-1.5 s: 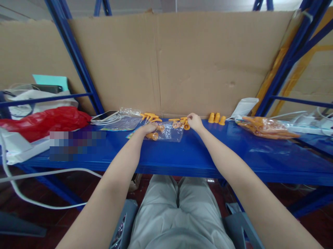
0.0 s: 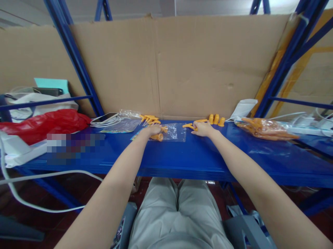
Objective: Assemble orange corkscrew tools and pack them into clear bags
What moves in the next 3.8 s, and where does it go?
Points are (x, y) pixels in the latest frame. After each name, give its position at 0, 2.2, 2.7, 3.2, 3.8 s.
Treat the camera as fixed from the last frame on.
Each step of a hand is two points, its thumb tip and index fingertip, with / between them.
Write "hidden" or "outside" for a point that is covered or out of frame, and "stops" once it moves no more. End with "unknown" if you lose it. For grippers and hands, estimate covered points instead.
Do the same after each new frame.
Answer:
orange corkscrew tool: (190, 127) (182, 129) (180, 129) (177, 127) (176, 127)
orange corkscrew tool: (201, 129) (210, 129) stops
right hand: (193, 131)/(194, 129) (186, 129)/(186, 131) (183, 129)/(183, 131) (181, 127)/(181, 128) (184, 127)/(182, 129)

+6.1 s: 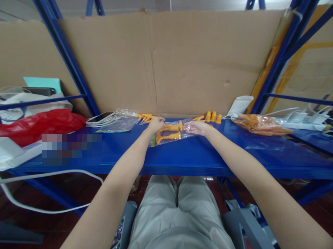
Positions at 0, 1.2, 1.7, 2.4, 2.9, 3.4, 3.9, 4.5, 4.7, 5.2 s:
left hand: (161, 122)/(165, 121) (164, 125)/(165, 123) (167, 129)/(169, 124) (168, 125)/(167, 121) (168, 127)/(166, 125) (168, 126)/(167, 127) (167, 127)/(167, 129) (168, 128)/(167, 129) (168, 127)/(167, 129) (167, 123)/(168, 127)
right hand: (186, 124)/(182, 122) (187, 123)/(185, 121) (183, 122)/(182, 121) (176, 121)/(175, 126) (183, 117)/(177, 124) (189, 117)/(181, 121) (188, 117)/(180, 122) (184, 116)/(174, 123) (183, 116)/(173, 124) (182, 115)/(172, 125)

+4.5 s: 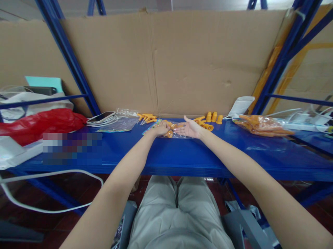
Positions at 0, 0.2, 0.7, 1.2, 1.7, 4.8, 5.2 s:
orange corkscrew tool: (200, 122) (200, 122) (200, 122) (200, 122) (200, 122) (179, 128) (175, 127)
left hand: (168, 128)/(168, 129) (168, 127)/(168, 129) (168, 123)/(168, 127) (168, 124)/(168, 126) (166, 123)/(166, 125) (157, 120)/(158, 121) (158, 119)/(160, 121)
right hand: (185, 116)/(175, 123) (183, 116)/(173, 124) (183, 115)/(172, 125) (183, 114)/(172, 124) (195, 121)/(195, 122) (183, 129)/(181, 129) (182, 130)/(180, 131)

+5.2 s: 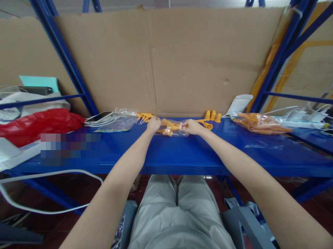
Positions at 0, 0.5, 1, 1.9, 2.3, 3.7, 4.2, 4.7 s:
orange corkscrew tool: (207, 125) (207, 125) (207, 125) (207, 125) (207, 125) hidden (201, 125) (183, 125)
left hand: (157, 118)/(159, 121) (158, 118)/(160, 121) (155, 119)/(158, 120) (163, 123)/(165, 120) (164, 123)/(166, 119) (164, 123)/(165, 119) (163, 120)/(163, 115) (158, 117)/(157, 115)
right hand: (181, 129)/(179, 130) (183, 128)/(180, 122) (179, 131)/(175, 128) (178, 132)/(172, 131) (178, 133)/(173, 133) unknown

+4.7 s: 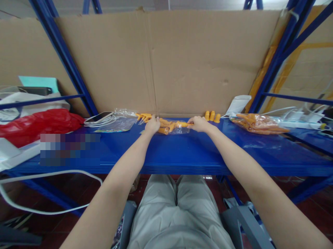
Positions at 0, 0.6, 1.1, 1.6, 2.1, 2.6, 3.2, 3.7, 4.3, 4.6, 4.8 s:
clear plastic bag with printed header: (168, 128) (170, 127) (171, 127) (171, 128) stops
left hand: (157, 117)/(156, 116) (160, 117)/(161, 115) (162, 122)/(163, 116) (163, 123)/(165, 117) (168, 121)/(169, 122) (169, 122)/(170, 124) (175, 122)/(177, 122) (174, 121)/(176, 122) (174, 124)/(175, 125) (173, 125)/(175, 126) (172, 123)/(173, 124)
right hand: (187, 127)/(186, 127) (184, 128)/(183, 129) (188, 128)/(185, 130) (181, 130)/(182, 132) (182, 129)/(183, 128) (181, 129)/(182, 128) (181, 127)/(179, 126) (179, 128)/(177, 125) (182, 130)/(180, 128) (182, 124)/(184, 129) (183, 128)/(185, 130)

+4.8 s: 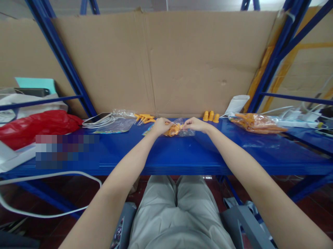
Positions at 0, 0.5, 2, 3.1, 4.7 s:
clear plastic bag with printed header: (173, 128) (175, 130) (177, 135) (178, 138) (180, 139)
left hand: (171, 123)/(172, 124) (165, 119)/(167, 121) (164, 124)/(164, 123) (166, 128)/(167, 125) (173, 127)/(167, 133)
right hand: (182, 128)/(184, 130) (195, 117)/(195, 119) (187, 124)/(189, 124) (188, 127)/(186, 125) (184, 126)/(187, 128)

